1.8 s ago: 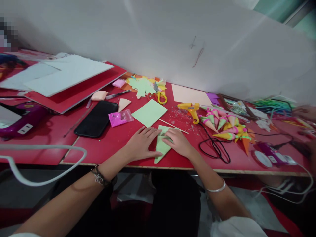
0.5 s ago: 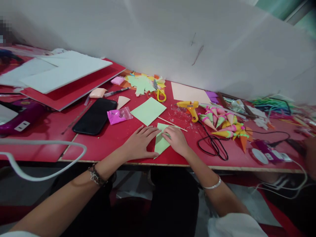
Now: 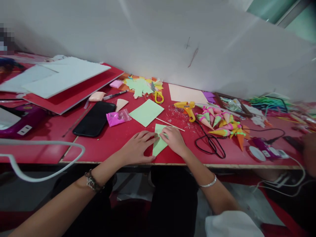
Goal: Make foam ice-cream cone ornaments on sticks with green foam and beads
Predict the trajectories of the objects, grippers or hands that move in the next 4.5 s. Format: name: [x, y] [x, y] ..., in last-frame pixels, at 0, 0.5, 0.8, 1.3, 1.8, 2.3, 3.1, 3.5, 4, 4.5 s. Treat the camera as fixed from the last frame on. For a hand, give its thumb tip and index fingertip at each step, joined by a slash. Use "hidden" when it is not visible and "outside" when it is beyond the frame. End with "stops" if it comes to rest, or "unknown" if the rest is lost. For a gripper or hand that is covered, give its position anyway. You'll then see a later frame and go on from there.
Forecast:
light green folded paper sheet: [159, 140] [160, 141] [163, 138] [163, 139] [163, 138] [146, 139] [147, 152] [148, 147] stops
right hand: [160, 134]/[163, 136] [163, 135]/[162, 131] [165, 161]/[156, 156] [177, 151]/[168, 146] [184, 139]/[176, 132] [156, 159]/[156, 149] [155, 165]/[149, 156] [151, 154]/[154, 153] [152, 151]/[156, 152] [152, 150]/[156, 150]

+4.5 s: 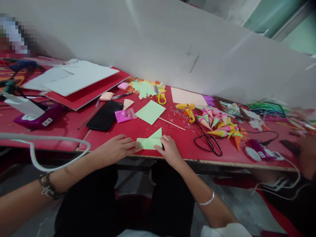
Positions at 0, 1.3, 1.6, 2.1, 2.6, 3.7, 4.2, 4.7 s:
light green folded paper sheet: [151, 142] [151, 142] [152, 142] [163, 142] [165, 141] [162, 144] stops
light green paper strip: hidden hidden hidden hidden hidden [173, 144] [179, 149] [181, 142]
left hand: [130, 151]/[144, 150] [130, 150]/[138, 150] [142, 142]/[147, 142] [158, 143]/[162, 136] [158, 141]/[161, 134] [158, 140]/[162, 132] [157, 139]/[162, 132] [165, 136]/[164, 136]
right hand: [155, 145]/[159, 145] [168, 148]/[161, 141] [155, 147]/[150, 136] [170, 135]/[166, 138] [172, 132]/[169, 132] [177, 141]/[172, 140] [186, 148]/[181, 148] [186, 136]/[182, 134]

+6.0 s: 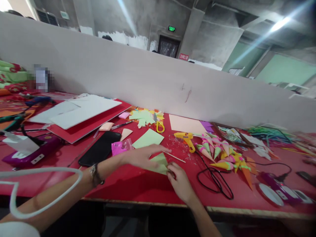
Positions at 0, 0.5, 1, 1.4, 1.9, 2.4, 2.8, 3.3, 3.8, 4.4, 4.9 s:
light green folded paper sheet: [159, 165] [152, 188] [153, 193] [151, 183] [151, 182] [150, 182] [150, 182] [146, 183] [149, 182] stops
left hand: [159, 165]/[171, 151] [138, 206]/[151, 184] [141, 203]/[149, 193] [141, 189]/[138, 192] [138, 185]/[132, 190] [138, 185]/[133, 189] [137, 187]/[147, 177] [130, 193]/[145, 178] [129, 192]/[145, 178] [131, 195]/[146, 173] [130, 197]/[146, 170]
right hand: [169, 172]/[163, 170] [163, 190]/[156, 184] [166, 204]/[157, 197] [161, 185]/[163, 194] [160, 181]/[165, 187] [160, 178]/[165, 185] [161, 177]/[164, 183] [156, 181]/[153, 178] [150, 202]/[142, 193] [182, 199]/[171, 191] [158, 207]/[156, 180]

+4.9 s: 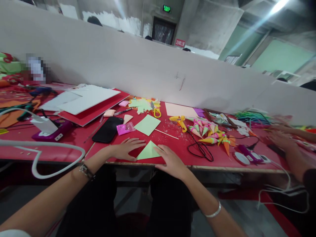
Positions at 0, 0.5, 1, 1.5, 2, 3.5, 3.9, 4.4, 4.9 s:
light green folded paper sheet: [150, 151] [155, 155] [160, 149] [153, 158] [147, 142] [146, 124] [146, 126] [147, 127] [149, 133]
left hand: [136, 160]/[147, 143] [154, 156]/[153, 157] [131, 134]/[132, 138] [150, 151]/[143, 154] [139, 139]/[132, 149] [135, 125]/[145, 131] [144, 131]/[143, 136] [146, 132]/[145, 136] [146, 139]/[147, 141]
right hand: [157, 165]/[155, 149] [157, 157]/[157, 159] [169, 143]/[168, 148] [156, 148]/[153, 151] [175, 139]/[173, 142] [158, 132]/[153, 131] [157, 130]/[158, 127] [152, 133]/[151, 133] [150, 137]/[148, 139]

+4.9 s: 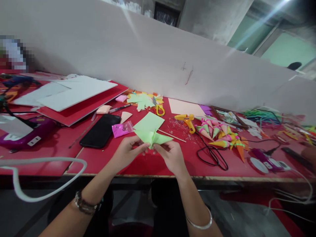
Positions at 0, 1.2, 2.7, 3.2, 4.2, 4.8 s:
light green folded paper sheet: [152, 138] [148, 145] [149, 144] [147, 145] [155, 148] [151, 147]
left hand: [148, 145]/[149, 148] [152, 149]/[154, 147] [149, 144]/[148, 151] [150, 144]/[146, 152] [149, 148]/[139, 157] [145, 142]/[137, 152]
right hand: [155, 145]/[152, 146] [150, 152]/[143, 146] [158, 143]/[159, 137] [155, 146]/[154, 149] [159, 146]/[159, 156] [149, 161]/[149, 140]

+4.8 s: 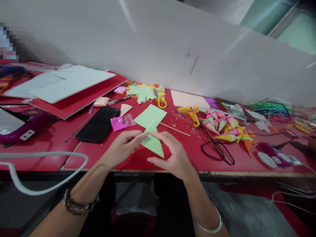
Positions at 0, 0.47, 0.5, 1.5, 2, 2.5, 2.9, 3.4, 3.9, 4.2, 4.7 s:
light green folded paper sheet: [153, 142] [151, 140] [150, 140] [159, 142] [154, 144] [155, 139] [156, 138] [158, 139] [158, 144] [158, 144] [156, 135]
left hand: [146, 136]/[138, 147] [145, 136]/[137, 148] [145, 136]/[138, 148] [153, 141]/[150, 152] [150, 140]/[141, 149] [151, 141]/[147, 153] [152, 142]/[151, 157] [155, 149]/[153, 158] [154, 152]/[147, 164] [156, 150]/[151, 161] [155, 144]/[157, 154]
right hand: [150, 157]/[150, 134] [156, 148]/[150, 142] [156, 148]/[150, 143] [161, 139]/[161, 132] [162, 141]/[155, 131] [154, 148]/[150, 149] [155, 143]/[163, 145] [155, 143]/[161, 134] [154, 145]/[157, 149] [160, 137]/[161, 146] [158, 139]/[159, 149]

